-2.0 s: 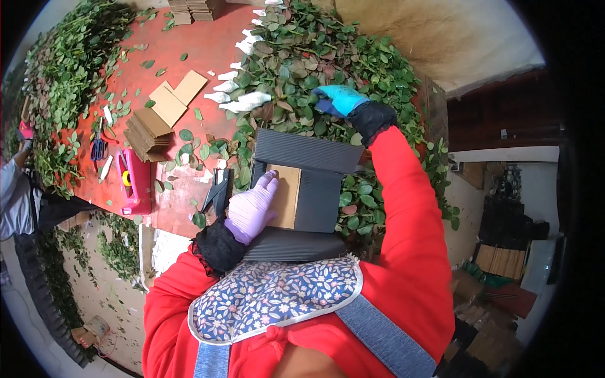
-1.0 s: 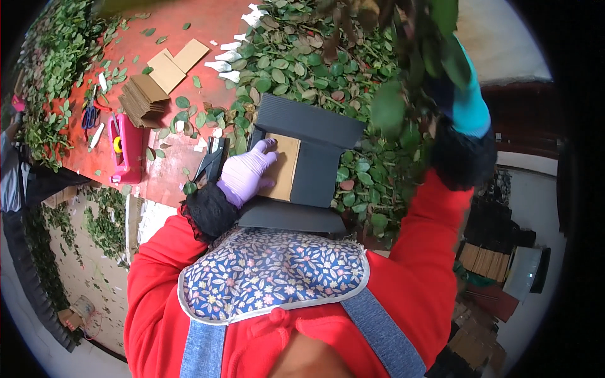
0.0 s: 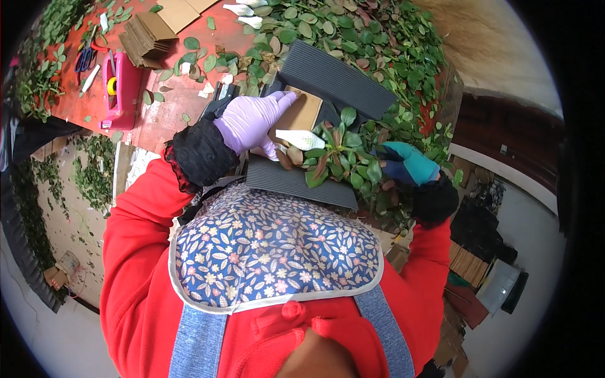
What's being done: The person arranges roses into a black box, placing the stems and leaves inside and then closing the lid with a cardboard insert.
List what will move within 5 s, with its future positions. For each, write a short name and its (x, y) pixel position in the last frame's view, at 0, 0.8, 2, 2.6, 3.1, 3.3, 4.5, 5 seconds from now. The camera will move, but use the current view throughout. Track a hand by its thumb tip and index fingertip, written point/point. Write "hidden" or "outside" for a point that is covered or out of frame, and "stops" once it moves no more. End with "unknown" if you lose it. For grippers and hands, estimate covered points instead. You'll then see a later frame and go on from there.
first pair of leafy pink roses: (352, 154) (342, 154) (340, 169) (336, 166) (338, 163) (343, 165) (337, 170) (342, 167)
second pair of leafy pink roses: hidden hidden hidden (322, 14) outside (343, 17) (350, 124) (373, 97)
white mesh bud sleeve: hidden hidden hidden hidden outside outside (258, 120) (266, 27)
white mesh bud sleeve: hidden hidden hidden hidden outside (268, 5) (266, 128) (243, 75)
white mesh bud sleeve: (301, 139) (286, 131) (289, 147) hidden hidden hidden hidden hidden
left hand: (269, 153)/(295, 92) (266, 147)/(297, 87) (270, 150)/(276, 145) (267, 151)/(272, 144) (266, 150)/(269, 144) (270, 145)/(274, 142) (280, 137)/(287, 132) (268, 140)/(274, 134)
right hand: (380, 167)/(373, 152) (366, 152)/(363, 141) (368, 190)/(363, 172) (317, 20)/(320, 18) (360, 7)/(354, 5) (370, 24)/(364, 9) (391, 151)/(375, 119) (452, 125)/(437, 90)

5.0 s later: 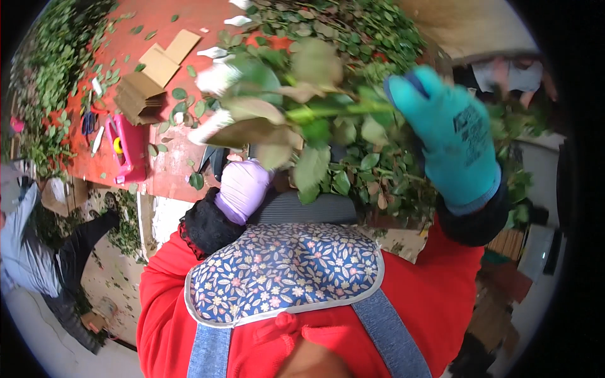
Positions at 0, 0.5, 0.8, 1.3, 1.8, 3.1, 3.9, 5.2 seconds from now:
first pair of leafy pink roses: (340, 180) (338, 181) (335, 181) (335, 184) (332, 181) (336, 186) (336, 178) (324, 179)
second pair of leafy pink roses: (336, 109) (345, 145) (342, 145) (333, 148) (330, 152) (345, 152) (340, 148) (327, 164)
single leafy pink rose: hidden hidden hidden hidden hidden (317, 41) (319, 24) (355, 139)
white mesh bud sleeve: hidden hidden hidden hidden hidden (238, 32) (177, 6) (294, 123)
white mesh bud sleeve: (219, 77) (292, 131) (290, 128) (270, 129) (272, 132) (271, 137) (269, 129) (271, 128)
white mesh bud sleeve: (213, 126) (278, 141) (281, 145) hidden hidden hidden hidden hidden
left hand: (265, 170)/(269, 163) (267, 172)/(273, 162) (268, 172)/(279, 160) (267, 176)/(280, 164) (264, 176)/(284, 149) (272, 167)/(281, 150) (272, 159)/(280, 142) (269, 171)/(289, 141)
right hand: (426, 108)/(395, 78) (361, 145)/(353, 146) (364, 161)/(354, 148) (358, 150)/(354, 143) (356, 152)/(350, 147) (354, 48)/(352, 40) (408, 59)/(401, 51) (324, 131)/(323, 122)

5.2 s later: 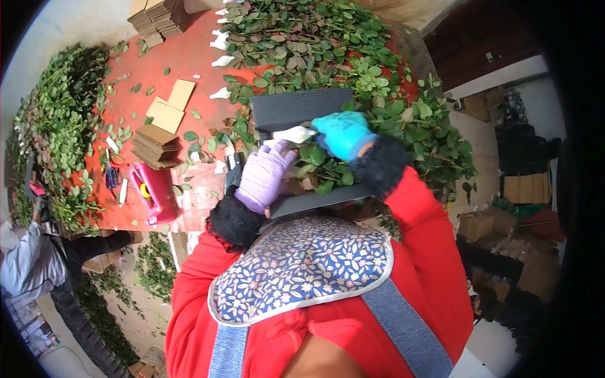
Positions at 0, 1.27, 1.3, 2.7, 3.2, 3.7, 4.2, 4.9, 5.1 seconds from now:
first pair of leafy pink roses: (333, 176) (318, 182) stops
second pair of leafy pink roses: (329, 159) (310, 152) stops
single leafy pink rose: (350, 132) (332, 131) stops
white mesh bud sleeve: (294, 135) (245, 169) (246, 167) hidden hidden hidden hidden hidden hidden
white mesh bud sleeve: hidden (284, 172) (284, 172) (284, 172) (284, 172) (271, 181) (275, 175) hidden hidden
left hand: (283, 182)/(294, 152) (236, 157)/(244, 153) (238, 153)/(249, 153) (274, 160)/(271, 162) (249, 177)/(249, 174) (270, 195)/(267, 188) (276, 188)/(276, 186) (208, 253)/(204, 247) (265, 197)/(268, 187)
right hand: (321, 135)/(319, 127) (313, 144)/(307, 134) (312, 144)/(305, 134) (323, 156)/(295, 142) (327, 175)/(308, 157) (319, 172)/(309, 156) (330, 177)/(314, 173) (334, 177)/(315, 171) (325, 173)/(308, 163)

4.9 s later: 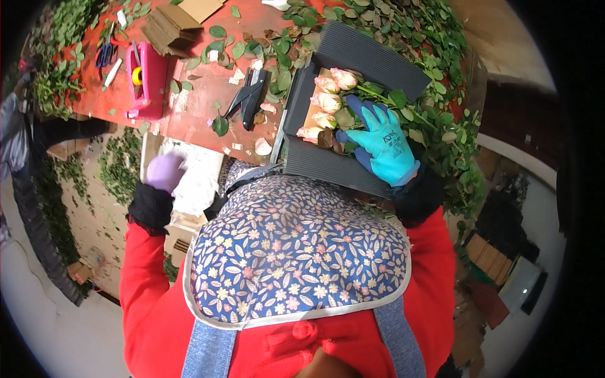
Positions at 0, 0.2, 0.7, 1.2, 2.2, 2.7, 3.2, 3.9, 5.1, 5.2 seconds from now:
first pair of leafy pink roses: (338, 139) (338, 139) (342, 135) (339, 135) (332, 143) (331, 141) (338, 142) (354, 143) (365, 145) (365, 145)
second pair of leafy pink roses: (352, 106) (352, 106) (352, 106) (352, 106) (352, 106) (352, 106) (349, 111) (353, 113) (359, 122) (359, 125)
left hand: (183, 169)/(180, 161) (281, 133)/(289, 124) (307, 140)/(312, 125) (294, 128)/(300, 120) (302, 149)/(314, 144) (307, 138)/(322, 125) (295, 135)/(314, 126) (308, 127)/(328, 111) (318, 116)/(331, 107) (317, 115)/(328, 108)
right hand: (361, 148)/(347, 132) (364, 142)/(354, 122) (342, 147)/(350, 144) (341, 145)/(344, 139) (337, 130)/(336, 128) (335, 135)/(333, 125) (339, 116)/(337, 107) (353, 114)/(358, 112) (362, 102)/(362, 90) (370, 107)/(369, 95)

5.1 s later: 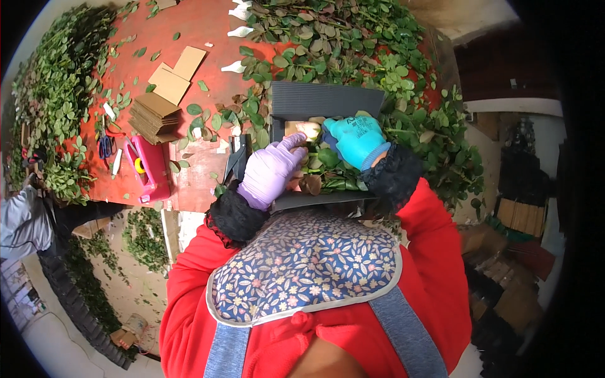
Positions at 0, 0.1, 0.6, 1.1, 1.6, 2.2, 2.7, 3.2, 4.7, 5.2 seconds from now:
second pair of leafy pink roses: (331, 159) (333, 161) (335, 166) (348, 154) (326, 156) (330, 161) (326, 162) (323, 159) (313, 162) (308, 159)
single leafy pink rose: (350, 132) (353, 133) (359, 147) (391, 124) (345, 122) (339, 134) (336, 136) (333, 134) (320, 130) (320, 130)
left hand: (297, 163)/(306, 151) (296, 162)/(304, 152) (296, 158)/(304, 141) (308, 153)/(312, 139) (301, 159)/(305, 143) (292, 155)/(300, 138) (291, 158)/(298, 142) (296, 166)/(299, 151) (295, 184)/(305, 169) (297, 180)/(308, 163)
right hand: (334, 135)/(331, 124) (340, 138)/(337, 128) (343, 151)/(336, 137) (385, 134)/(373, 120) (322, 130)/(317, 115) (315, 137)/(315, 130) (315, 151)/(313, 132) (327, 141)/(317, 122) (326, 166)/(322, 159) (329, 151)/(326, 143)

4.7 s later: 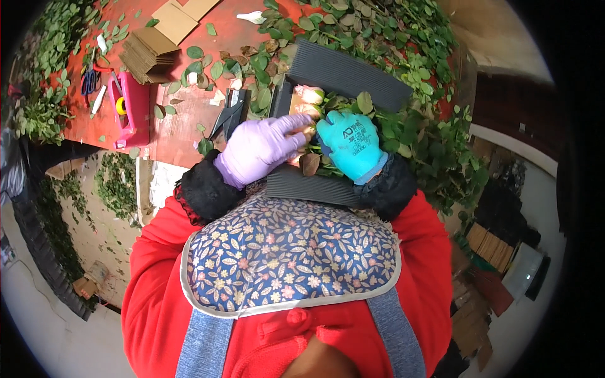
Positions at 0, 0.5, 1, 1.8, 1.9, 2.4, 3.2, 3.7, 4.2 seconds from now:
second pair of leafy pink roses: (326, 130) (319, 126) (318, 128) (307, 125) (307, 125) (307, 125) (355, 134) (341, 135) (331, 129)
single leafy pink rose: (350, 106) (350, 106) (350, 106) (350, 106) (350, 106) (350, 106) (380, 113) (356, 124) (348, 111)
left hand: (296, 149)/(310, 136) (296, 145)/(313, 131) (301, 142)/(313, 129) (289, 133)/(299, 115) (263, 127)/(270, 109) (256, 153)/(260, 140) (303, 134)/(318, 118) (292, 134)/(312, 122) (289, 135)/(309, 121)
right hand: (328, 139)/(326, 131) (334, 124)/(333, 115) (332, 123)/(330, 113) (331, 111)/(330, 88) (333, 111)/(330, 89) (361, 111)/(356, 92) (376, 113)/(369, 98) (344, 122)/(335, 106) (324, 114)/(325, 103)

